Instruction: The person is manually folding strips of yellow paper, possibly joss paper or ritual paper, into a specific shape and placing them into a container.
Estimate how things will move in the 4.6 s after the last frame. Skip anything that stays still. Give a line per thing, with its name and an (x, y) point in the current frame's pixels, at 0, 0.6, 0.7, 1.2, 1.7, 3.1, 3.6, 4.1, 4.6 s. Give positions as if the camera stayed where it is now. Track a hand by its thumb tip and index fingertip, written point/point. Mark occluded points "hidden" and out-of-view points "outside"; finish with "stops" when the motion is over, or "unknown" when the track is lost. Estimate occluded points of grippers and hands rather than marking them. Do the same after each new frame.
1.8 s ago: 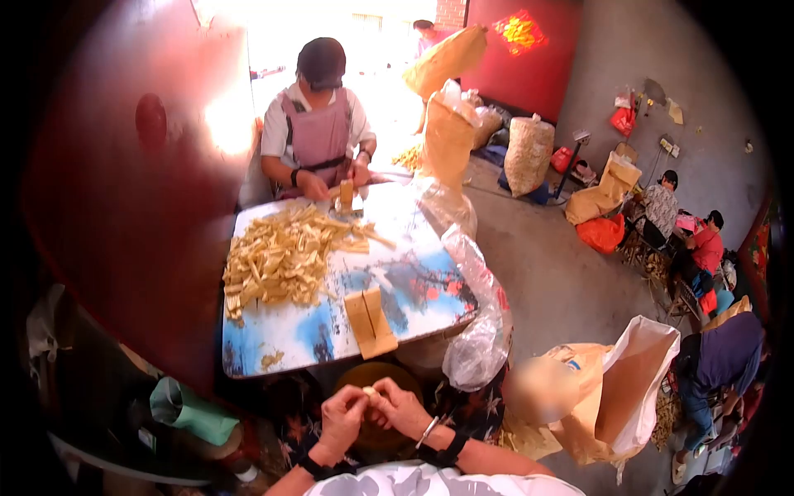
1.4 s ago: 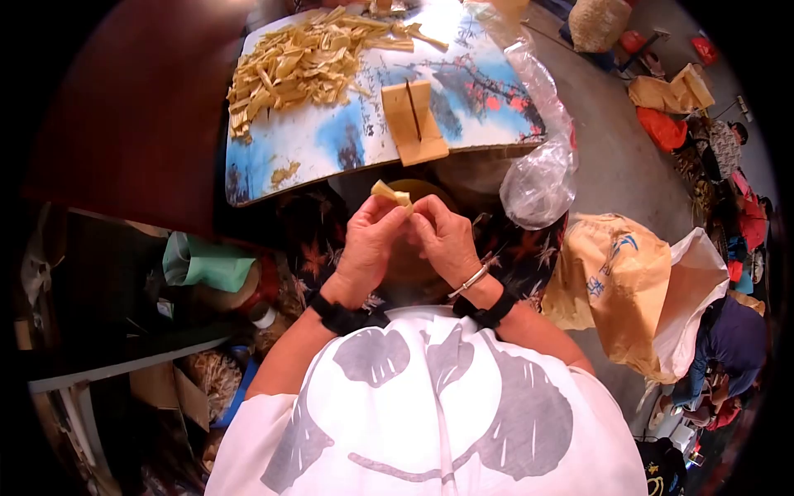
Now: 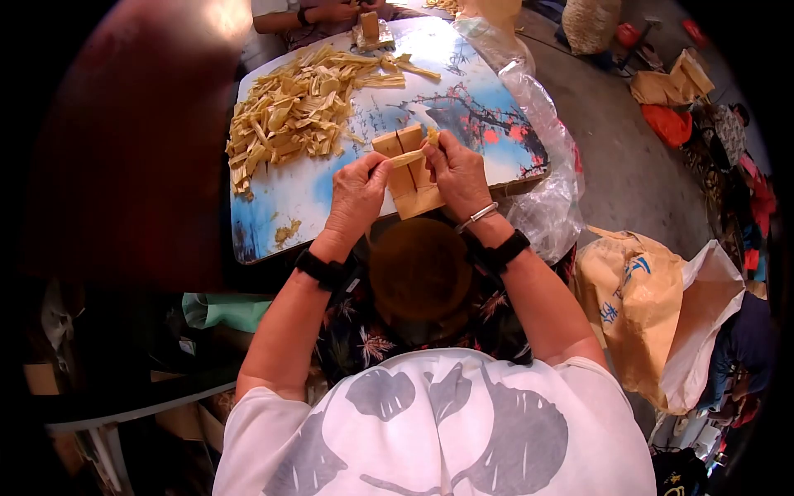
yellow paper strip: (407, 157) (384, 199) (413, 222) (415, 276) (422, 287) (414, 261) (411, 274) (410, 173) (410, 162)
left hand: (388, 163)/(387, 167) (382, 203)/(393, 197) (406, 231)/(412, 222) (412, 286)/(416, 281) (405, 285)/(417, 272) (419, 288)/(424, 280) (395, 280)/(401, 289) (394, 182)/(394, 189) (396, 164)/(396, 169)
right hand: (424, 147)/(431, 148) (430, 222)/(434, 213) (419, 235)/(421, 223) (416, 305)/(415, 297) (418, 272)/(417, 277) (411, 264)/(414, 259) (416, 260)/(420, 255) (420, 158)/(420, 164) (424, 160)/(433, 159)

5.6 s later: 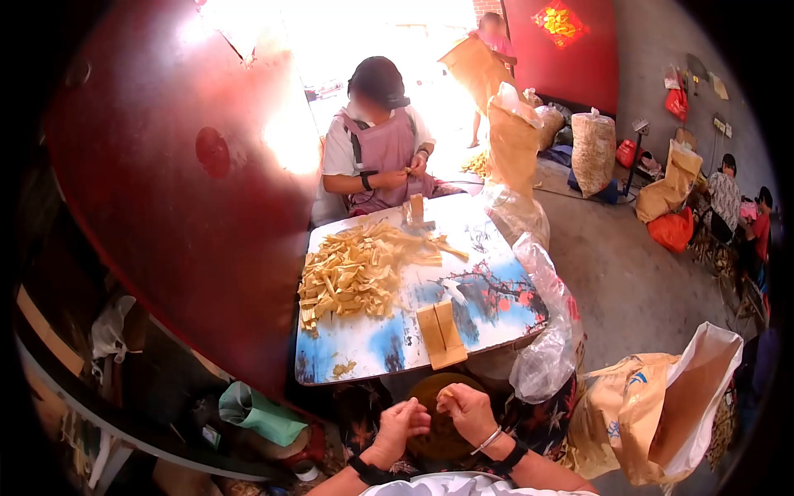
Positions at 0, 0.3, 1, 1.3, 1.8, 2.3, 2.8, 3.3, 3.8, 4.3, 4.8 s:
yellow paper strip: (428, 404) (436, 409) (457, 421) (459, 412) (458, 414) (446, 406) (443, 401) (436, 404) (428, 408) (445, 393) (447, 374)
left hand: (416, 400)/(424, 409) (436, 419)/(442, 420) (451, 421)/(463, 401) (454, 412)/(458, 402) (447, 412)/(447, 409) (431, 400)/(433, 398) (447, 422)/(448, 413) (426, 410)/(426, 414) (417, 412)/(419, 415) (442, 408)/(443, 404) (436, 386)/(435, 388)
right hand: (441, 403)/(441, 396) (427, 444)/(417, 434) (457, 406)/(457, 411) (460, 413)/(460, 409) (466, 411)/(456, 413) (463, 416)/(464, 420) (446, 406)/(448, 405) (437, 401)/(436, 404) (436, 401)/(435, 403) (444, 386)/(450, 395) (444, 373)/(448, 378)

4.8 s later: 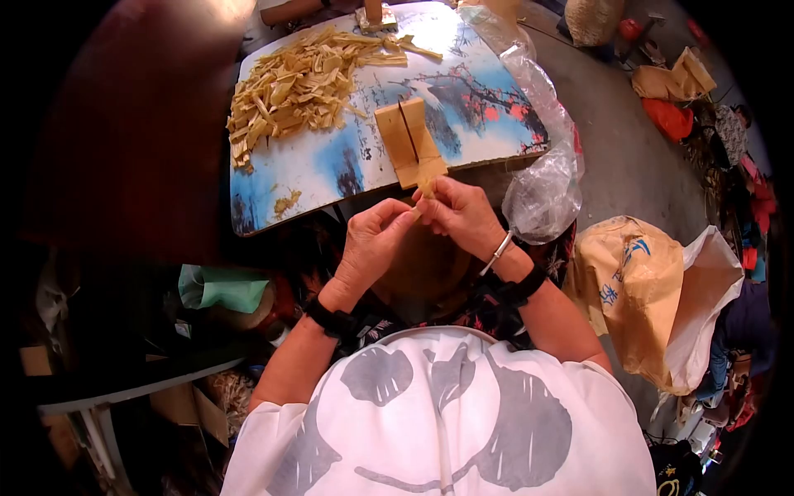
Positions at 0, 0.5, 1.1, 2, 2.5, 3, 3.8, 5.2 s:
yellow paper strip: (424, 196) (405, 130) (388, 168) (405, 262) (410, 288) (418, 275) (411, 257) (418, 234)
left hand: (410, 214)/(408, 217) (391, 130)/(391, 139) (381, 169)/(396, 169) (400, 253)/(408, 262) (403, 260)/(412, 260) (399, 276)/(406, 262) (399, 251)/(398, 248) (403, 254)/(405, 257)
right hand: (421, 195)/(426, 202) (422, 118)/(429, 120) (419, 193)/(435, 174) (413, 262)/(413, 264) (411, 295)/(401, 282) (424, 257)/(424, 258) (420, 250)/(412, 257) (405, 250)/(409, 246)

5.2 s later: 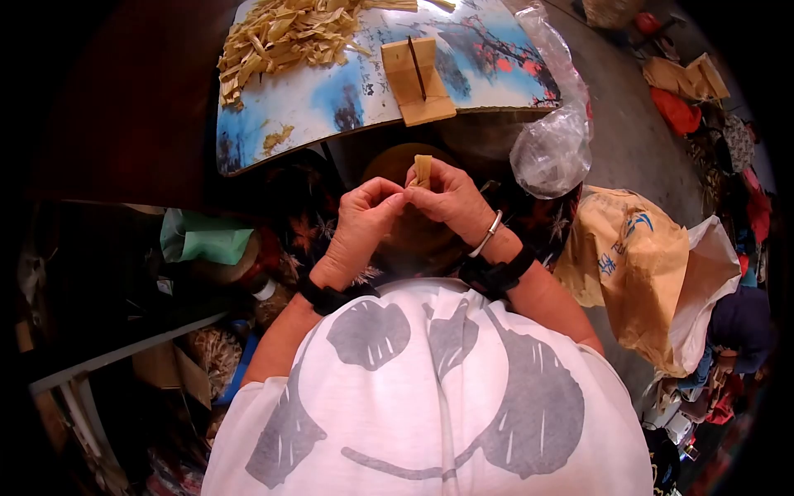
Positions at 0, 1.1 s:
yellow paper strip: (422, 172) (398, 67)
left hand: (404, 194)/(405, 197) (387, 70)/(389, 79)
right hand: (407, 189)/(410, 185) (437, 72)/(447, 70)

